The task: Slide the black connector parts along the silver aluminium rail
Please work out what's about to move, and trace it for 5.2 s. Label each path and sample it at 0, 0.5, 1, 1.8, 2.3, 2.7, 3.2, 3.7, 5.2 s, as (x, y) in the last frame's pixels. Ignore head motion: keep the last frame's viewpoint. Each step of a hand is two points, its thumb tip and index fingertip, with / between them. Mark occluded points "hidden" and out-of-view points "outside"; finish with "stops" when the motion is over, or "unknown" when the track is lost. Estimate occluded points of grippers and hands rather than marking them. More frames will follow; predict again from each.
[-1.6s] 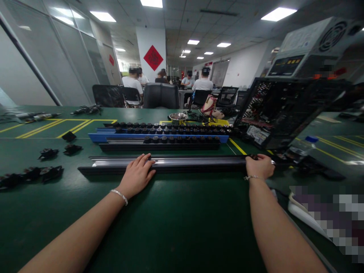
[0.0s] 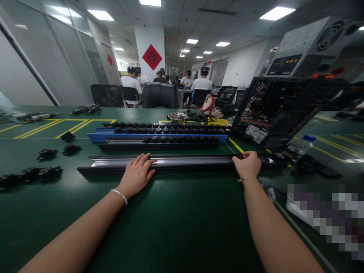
black connector part: (240, 156) (238, 157) (237, 156) (230, 157) (224, 157) (222, 157) (221, 157) (218, 158) (205, 158)
right hand: (235, 157)/(243, 155) (234, 157)/(241, 154) (230, 156)/(237, 158) (222, 156)/(230, 160) (218, 156)/(227, 160) (216, 157)/(225, 161) (215, 157)/(224, 161) (211, 157)/(220, 161) (200, 160)/(207, 161)

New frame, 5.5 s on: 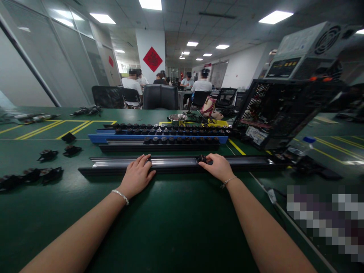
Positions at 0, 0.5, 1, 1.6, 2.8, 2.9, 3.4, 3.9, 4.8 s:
black connector part: (202, 159) (200, 159) (198, 159) (195, 159) (188, 160) (187, 160) (184, 160) (183, 160) (180, 160)
left hand: (154, 171)/(152, 168) (154, 171)/(152, 168) (154, 171)/(152, 168) (154, 171)/(152, 168) (154, 171)/(152, 167) (154, 171)/(153, 167) (154, 170)/(156, 160) stops
right hand: (200, 162)/(206, 163) (202, 162)/(203, 163) (202, 162)/(202, 163) (199, 164)/(199, 162) (193, 168)/(191, 162) (192, 169)/(191, 162) (189, 171)/(187, 161) (187, 172)/(185, 161) (186, 173)/(184, 160)

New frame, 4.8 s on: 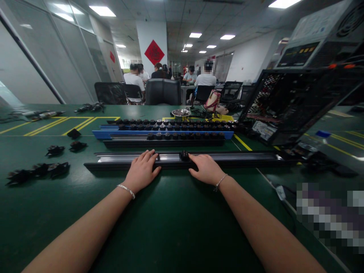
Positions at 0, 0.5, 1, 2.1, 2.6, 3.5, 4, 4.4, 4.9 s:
black connector part: (184, 155) (184, 156) (183, 155) (179, 155) (174, 155) (168, 155) (166, 154) stops
left hand: (160, 167)/(158, 154) (159, 167)/(158, 154) (160, 167)/(158, 155) (161, 169)/(163, 159) (162, 174)/(168, 162) (169, 176)/(174, 157) (169, 173)/(172, 157) (168, 173)/(172, 157) (167, 171)/(170, 157)
right hand: (190, 169)/(188, 155) (190, 169)/(188, 155) (190, 169)/(187, 155) (184, 170)/(182, 156) (182, 174)/(177, 158) (185, 173)/(173, 162) (181, 174)/(173, 165) (180, 175)/(173, 166) (179, 176)/(174, 170)

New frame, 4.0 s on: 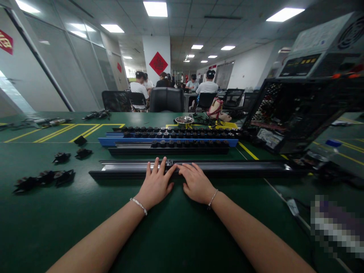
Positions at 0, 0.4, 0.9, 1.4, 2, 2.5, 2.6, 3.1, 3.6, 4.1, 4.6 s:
black connector part: (169, 163) (169, 162) (167, 163) (166, 163) (163, 163) (159, 164) (159, 164) (155, 164) (152, 164) stops
left hand: (173, 183)/(176, 165) (172, 183)/(176, 166) (171, 180)/(174, 165) (170, 177)/(173, 166) (164, 173)/(170, 165) (161, 171)/(165, 166) (160, 171)/(164, 166) (156, 170)/(160, 165) (152, 169)/(156, 165) (150, 167)/(154, 167) (154, 165)/(147, 153)
right hand: (185, 184)/(177, 174) (184, 185)/(177, 175) (183, 186)/(178, 180) stops

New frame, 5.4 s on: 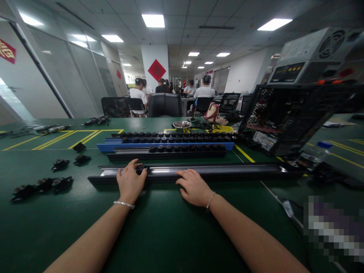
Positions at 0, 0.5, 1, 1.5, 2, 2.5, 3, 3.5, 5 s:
black connector part: (140, 169) (138, 169) (135, 169) (134, 168) (133, 169) (131, 168) (126, 168) (121, 168) (116, 168)
left hand: (144, 168)/(138, 160) (142, 168)/(137, 162) (139, 168)/(134, 163) (137, 168)/(133, 163) (137, 168)/(133, 163) (134, 168)/(130, 163) (130, 167)/(126, 164) (125, 167)/(120, 164) (122, 166)/(112, 164)

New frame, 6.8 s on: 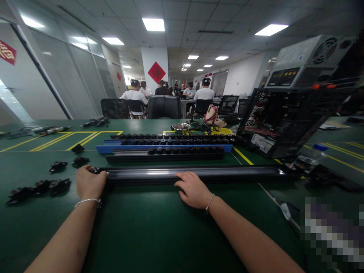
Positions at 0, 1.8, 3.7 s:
black connector part: (97, 171) (34, 196) (34, 196)
left hand: (105, 170)/(91, 166) (106, 163)/(101, 156) (150, 174)/(148, 166)

